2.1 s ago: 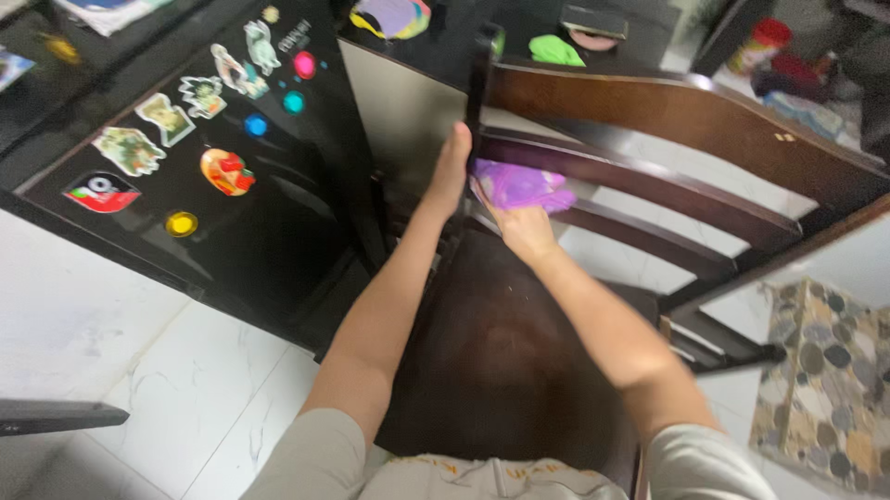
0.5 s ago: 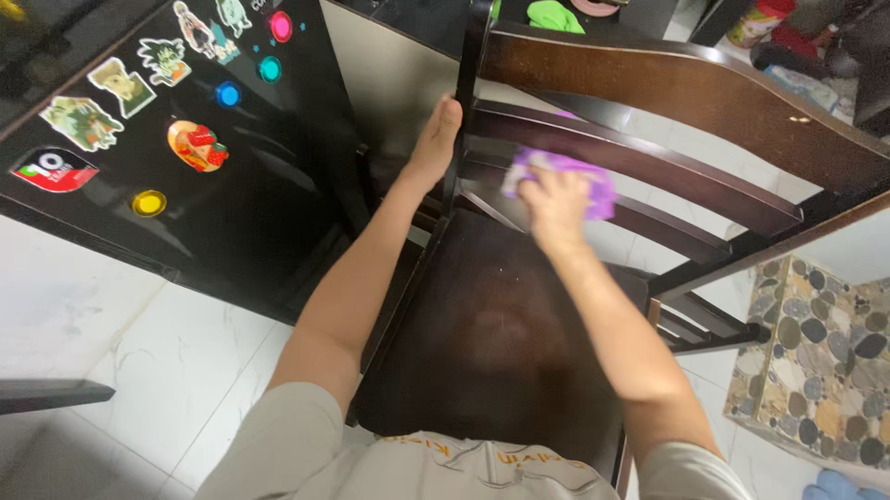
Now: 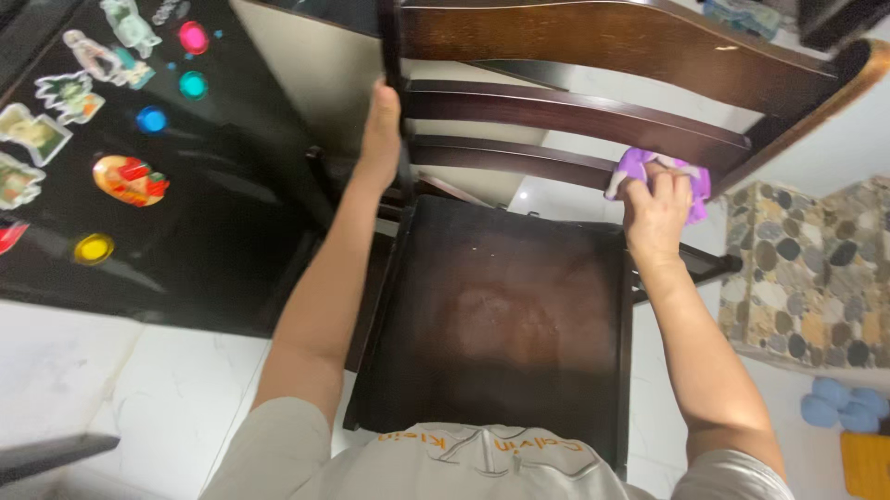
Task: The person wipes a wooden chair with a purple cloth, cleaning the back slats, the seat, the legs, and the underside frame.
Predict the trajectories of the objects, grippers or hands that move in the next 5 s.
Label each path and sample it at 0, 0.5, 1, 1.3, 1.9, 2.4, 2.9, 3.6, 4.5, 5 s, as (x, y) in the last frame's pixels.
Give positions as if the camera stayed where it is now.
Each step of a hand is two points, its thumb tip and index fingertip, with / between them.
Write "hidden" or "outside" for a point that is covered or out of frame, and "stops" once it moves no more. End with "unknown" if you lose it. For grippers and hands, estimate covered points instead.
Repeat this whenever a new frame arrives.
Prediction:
purple cloth with white hearts: (661, 181) (461, 152) (465, 145) (465, 145) (454, 128) (427, 124) (451, 185) (463, 296) (414, 334) (467, 268)
black striped spray bottle: hidden hidden hidden hidden hidden hidden hidden outside outside (272, 440)
left hand: (383, 90)/(387, 74) (391, 93)/(394, 83) (396, 89)/(412, 74) (398, 92)/(416, 76) (403, 98)/(421, 83) (405, 95)/(423, 80) (409, 140)/(401, 118) (359, 378)/(336, 366) outside (300, 349)/(305, 328)
right hand: (627, 195)/(623, 188) (421, 174)/(416, 130) (428, 141)/(434, 135) (424, 148)/(431, 138) (421, 111)/(424, 97) (425, 111)/(431, 97) (463, 146)/(457, 136) (466, 265)/(457, 254) (408, 306)/(399, 302) (485, 229)/(471, 227)

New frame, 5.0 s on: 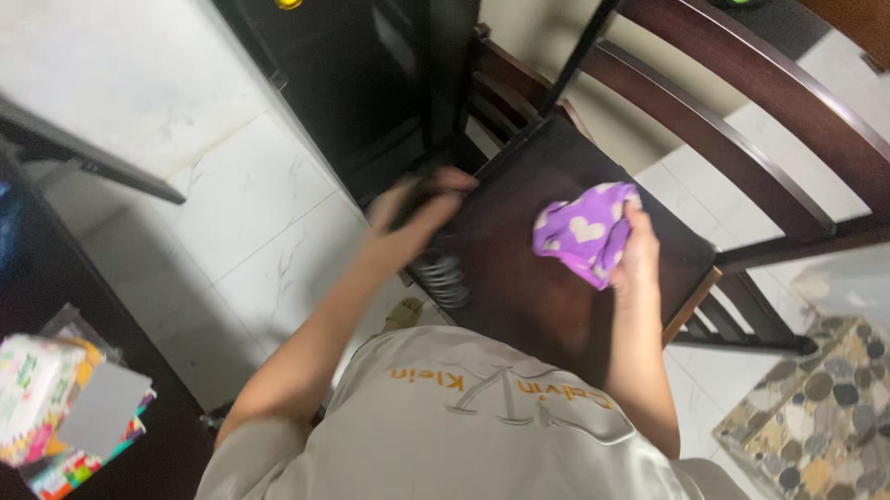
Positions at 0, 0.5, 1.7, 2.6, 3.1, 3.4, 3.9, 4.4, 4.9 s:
purple cloth with white hearts: (584, 233) (567, 218) (587, 96) (626, 43) (621, 61) (644, 39) outside outside (663, 51)
black striped spray bottle: (432, 250) (488, 237) (512, 262) (516, 268) stops
left hand: (450, 204)/(461, 190) (552, 223)/(539, 219) (515, 309)/(540, 224) (623, 1)/(644, 0) (619, 8)/(639, 11) (620, 13)/(642, 8) (617, 21)/(635, 20) stops
right hand: (629, 206)/(611, 199) (589, 208)/(579, 186) (604, 76)/(624, 74) (621, 48)/(645, 24) (613, 56)/(631, 51) (644, 38)/(663, 25) outside outside (632, 61)/(657, 15)

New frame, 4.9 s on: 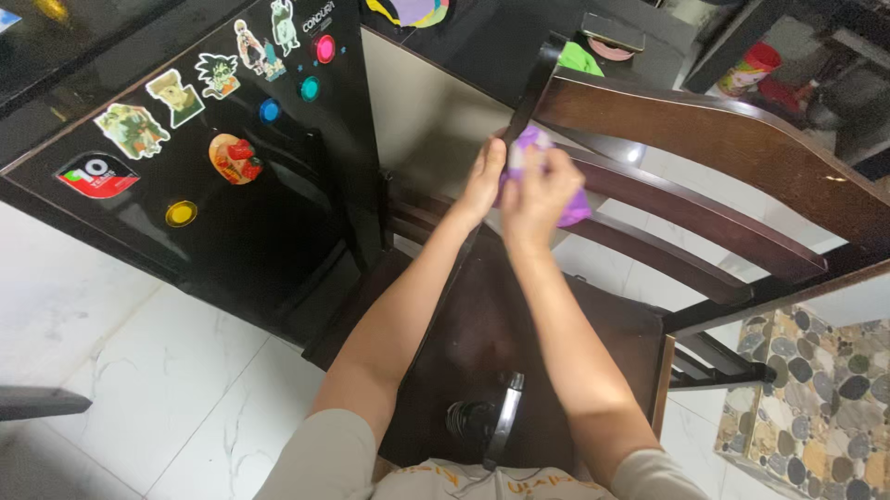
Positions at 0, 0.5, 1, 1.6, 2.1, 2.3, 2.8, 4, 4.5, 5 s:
purple cloth with white hearts: (544, 174) (586, 194) (772, 277) (726, 302) (606, 247) (561, 231) (604, 254) (463, 241) (497, 198) (486, 270)
left hand: (497, 142)/(511, 132) (494, 149)/(497, 159) (499, 152)/(508, 133) (542, 169)/(525, 135) (523, 161)/(501, 126) (520, 158)/(488, 123) (494, 146)/(496, 126) (469, 134)/(480, 117) (467, 133)/(479, 115) (472, 139)/(480, 122)
right hand: (520, 183)/(528, 149) (558, 168)/(569, 156) (767, 283)/(810, 277) (721, 312)/(767, 305) (637, 233)/(629, 248) (579, 227)/(584, 223) (635, 253)/(635, 254) (474, 246)/(473, 220) (476, 194)/(470, 173) (442, 259)/(440, 246)

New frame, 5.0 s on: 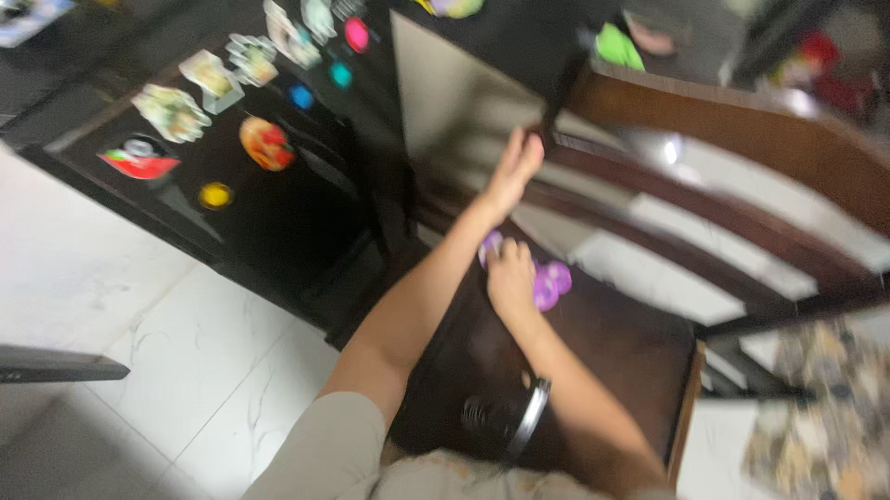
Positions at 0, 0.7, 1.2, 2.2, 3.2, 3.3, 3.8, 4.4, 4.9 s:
purple cloth with white hearts: (535, 274) (556, 206) (522, 266) (518, 275) (542, 242) (537, 247) (529, 256) (615, 51) (680, 67)
left hand: (538, 141)/(546, 124) (537, 140)/(548, 125) (503, 206)/(497, 187) (473, 272)/(464, 249) (526, 230)/(529, 216) (524, 228)/(529, 223) (530, 237)/(514, 221) (625, 83)/(622, 30) (675, 48)/(680, 19)
right hand: (492, 259)/(490, 246) (535, 201)/(542, 181) (527, 262)/(532, 236) (493, 276)/(490, 250) (567, 226)/(554, 200) (567, 222)/(557, 206) (564, 232)/(558, 219) (728, 132)/(739, 93) (736, 68)/(727, 78)

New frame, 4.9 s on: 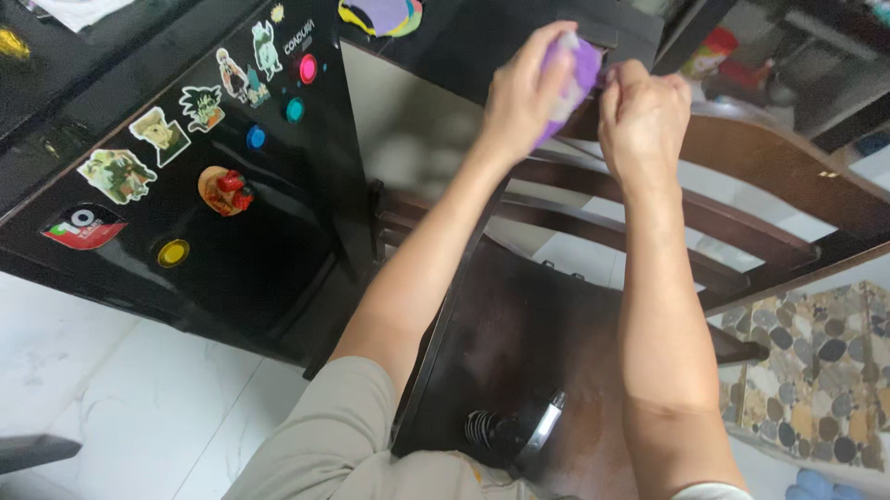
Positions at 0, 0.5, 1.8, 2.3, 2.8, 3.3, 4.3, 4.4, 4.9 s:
purple cloth with white hearts: (569, 81) (504, 186) (456, 260) (478, 293) (511, 277) (513, 172) (664, 191) (738, 231) (787, 273)
left hand: (561, 65)/(561, 37) (502, 172)/(494, 139) (450, 245)/(446, 242) (461, 229)/(484, 242) (502, 227)/(515, 243) (487, 117)/(506, 111) (487, 124)/(507, 118) (508, 136)/(509, 114) (518, 134)/(510, 100)
right hand: (616, 78)/(611, 88) (618, 70)/(610, 76) (595, 89)/(591, 89) (489, 270)/(491, 238) (529, 261)/(522, 235) (537, 136)/(536, 132) (653, 236)/(662, 190) (725, 258)/(744, 224) (777, 282)/(800, 252)

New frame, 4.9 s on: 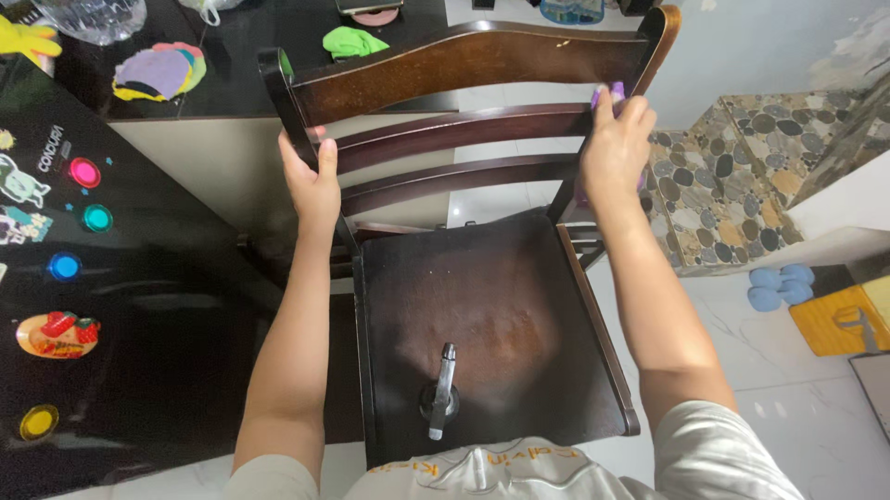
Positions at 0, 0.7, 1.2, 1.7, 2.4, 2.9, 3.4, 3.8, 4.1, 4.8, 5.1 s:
purple cloth with white hearts: (609, 108) (562, 185) (560, 164) (534, 213) (358, 69) (434, 79) (339, 131) (403, 126) (330, 110) (417, 85) (633, 78)
left hand: (329, 143)/(302, 120) (325, 149)/(298, 128) (328, 146)/(304, 126) (323, 146)/(299, 129) (335, 117)/(234, 99) (319, 135)/(247, 86) (300, 171)/(259, 81) (288, 146)/(254, 84) (255, 129)/(251, 91) (290, 116)/(241, 88) (298, 111)/(250, 81)
right hand: (608, 120)/(606, 86) (573, 152)/(585, 153) (552, 156)/(562, 166) (554, 208)/(568, 175) (329, 104)/(293, 57) (355, 93)/(319, 60) (330, 168)/(286, 135) (389, 164)/(356, 130) (308, 156)/(276, 110) (404, 102)/(385, 51) (605, 69)/(594, 17)

